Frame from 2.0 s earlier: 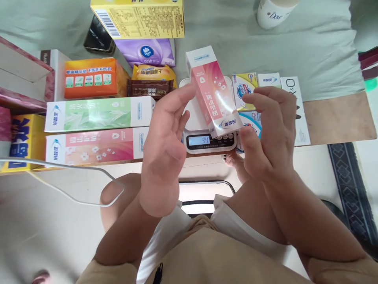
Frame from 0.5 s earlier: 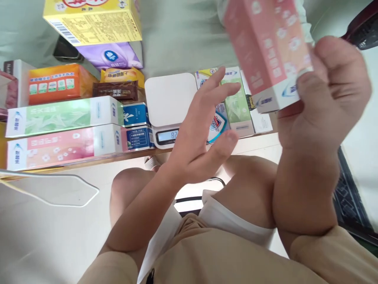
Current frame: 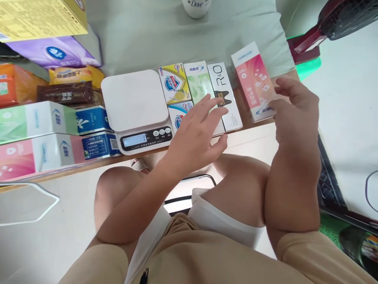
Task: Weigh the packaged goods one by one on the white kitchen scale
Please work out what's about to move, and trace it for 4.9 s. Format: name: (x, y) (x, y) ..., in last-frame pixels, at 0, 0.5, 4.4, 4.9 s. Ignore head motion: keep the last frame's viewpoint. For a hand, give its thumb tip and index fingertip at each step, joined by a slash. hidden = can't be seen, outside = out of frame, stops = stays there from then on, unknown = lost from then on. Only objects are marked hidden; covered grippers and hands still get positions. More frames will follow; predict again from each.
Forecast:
pink floral toothpaste box: (255, 81) (242, 92) (232, 92) (232, 92)
green leaf-pattern toothpaste box: (27, 122) (27, 122) hidden (262, 84)
left hand: (219, 135)/(227, 115) (212, 132)/(223, 126) (149, 136)/(195, 104) (172, 140)/(196, 134)
right hand: (267, 104)/(268, 83) (248, 105)/(248, 90) unknown

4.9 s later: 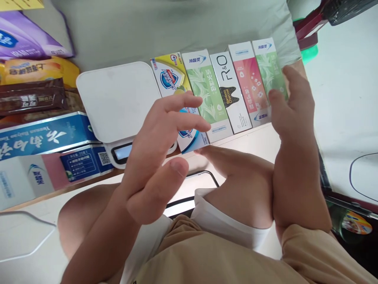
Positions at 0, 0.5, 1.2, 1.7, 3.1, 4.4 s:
left hand: (195, 171)/(220, 153) (205, 159)/(215, 144) (192, 146)/(213, 131) (167, 157)/(180, 143) unknown
right hand: (268, 95)/(281, 69) (262, 98)/(278, 68) (239, 114)/(233, 91) (290, 92)/(273, 43) (96, 137)/(26, 85) (126, 131)/(121, 91)

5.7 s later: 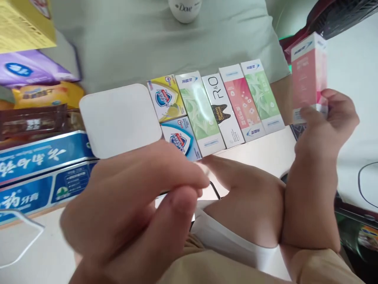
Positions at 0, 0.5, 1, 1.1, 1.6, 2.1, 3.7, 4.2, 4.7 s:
pink floral toothpaste box: (309, 77) (281, 88) (278, 88) (278, 88) (281, 94) stops
blue Yunnan Baiyao toothpaste box: (30, 159) (30, 159) (30, 159) (30, 159) (30, 159) (30, 159) (85, 140) (16, 143) (16, 69)
right hand: (297, 106)/(316, 95) (285, 106)/(294, 96) (282, 108)/(287, 94) (282, 108)/(287, 94) (299, 99)/(301, 93) (124, 186)/(93, 175) (66, 179)/(55, 151) (54, 181)/(24, 156) (82, 163)/(48, 126)

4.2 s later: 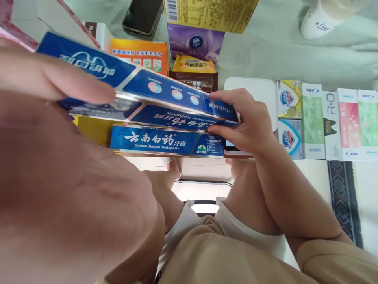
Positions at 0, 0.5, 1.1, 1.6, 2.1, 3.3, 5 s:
blue Yunnan Baiyao toothpaste box: (145, 91) (287, 38) (290, 81) (300, 87) (300, 87) hidden outside
right hand: (206, 127)/(203, 101) (288, 118)/(322, 85) (286, 122)/(294, 101) (348, 119)/(330, 97) (345, 118)/(326, 102) unknown

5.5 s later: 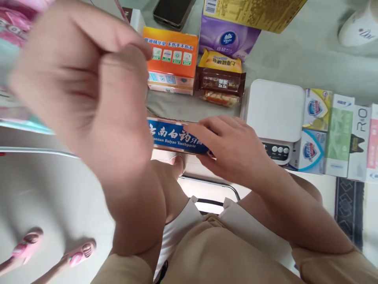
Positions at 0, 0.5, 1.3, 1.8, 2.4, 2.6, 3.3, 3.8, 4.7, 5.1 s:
blue Yunnan Baiyao toothpaste box: (171, 136) (337, 73) (326, 87) (326, 87) (326, 84) (335, 76) (316, 78) (346, 84) outside (350, 110)
right hand: (203, 149)/(184, 130) (309, 121)/(343, 82) outside outside (293, 113)/(317, 83) (291, 118)/(312, 82) (286, 112)/(306, 84) unknown

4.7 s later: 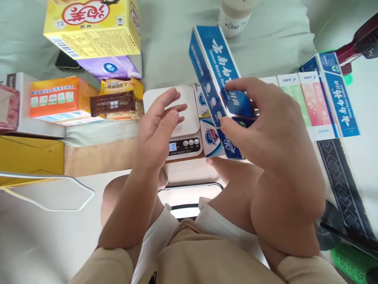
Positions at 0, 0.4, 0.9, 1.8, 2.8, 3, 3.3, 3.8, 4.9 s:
blue Yunnan Baiyao toothpaste box: (221, 87) (208, 102) (212, 108) (209, 113) stops
brown wrapped snack bar: (112, 103) (112, 103) (112, 103) (104, 109) (137, 115) (155, 116) (172, 116) (172, 116) (163, 115)
left hand: (179, 115)/(179, 95) (183, 110)/(207, 105) (190, 114)/(215, 109) unknown
right hand: (222, 120)/(221, 90) (211, 127)/(211, 99) (215, 118)/(212, 95) (116, 138)/(117, 108) (132, 119)/(129, 111) (174, 101)/(174, 70) (187, 93)/(181, 68) (185, 103)/(180, 84) (162, 139)/(151, 136)

